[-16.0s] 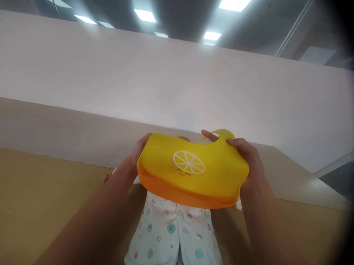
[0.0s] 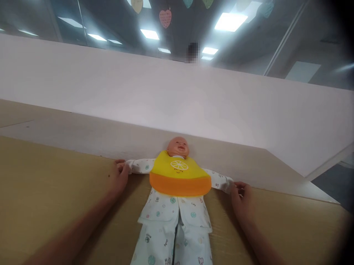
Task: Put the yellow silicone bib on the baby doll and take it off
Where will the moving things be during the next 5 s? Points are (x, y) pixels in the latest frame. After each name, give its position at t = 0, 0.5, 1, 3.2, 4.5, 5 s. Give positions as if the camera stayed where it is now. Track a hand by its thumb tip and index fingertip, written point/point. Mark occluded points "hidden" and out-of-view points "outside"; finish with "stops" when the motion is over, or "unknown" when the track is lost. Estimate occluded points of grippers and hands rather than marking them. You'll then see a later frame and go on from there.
left hand: (129, 165)/(125, 163) (145, 200)/(144, 196) (145, 218)/(148, 214) (138, 200)/(141, 204) stops
right hand: (231, 184)/(233, 185) (214, 237)/(211, 226) (215, 229)/(216, 238) unknown

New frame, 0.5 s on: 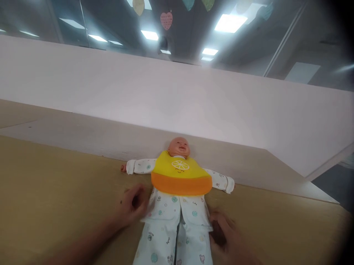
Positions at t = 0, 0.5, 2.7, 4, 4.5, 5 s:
left hand: (146, 199)/(145, 196) (146, 217)/(150, 213) (140, 199)/(143, 203) stops
right hand: (214, 235)/(211, 225) (215, 227)/(216, 236) unknown

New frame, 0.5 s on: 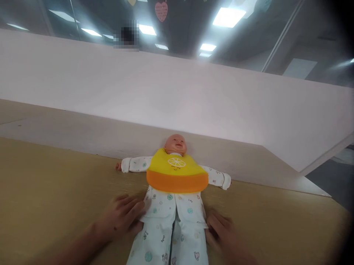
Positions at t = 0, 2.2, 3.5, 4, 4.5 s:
left hand: (141, 216)/(145, 212) (134, 198)/(138, 202) stops

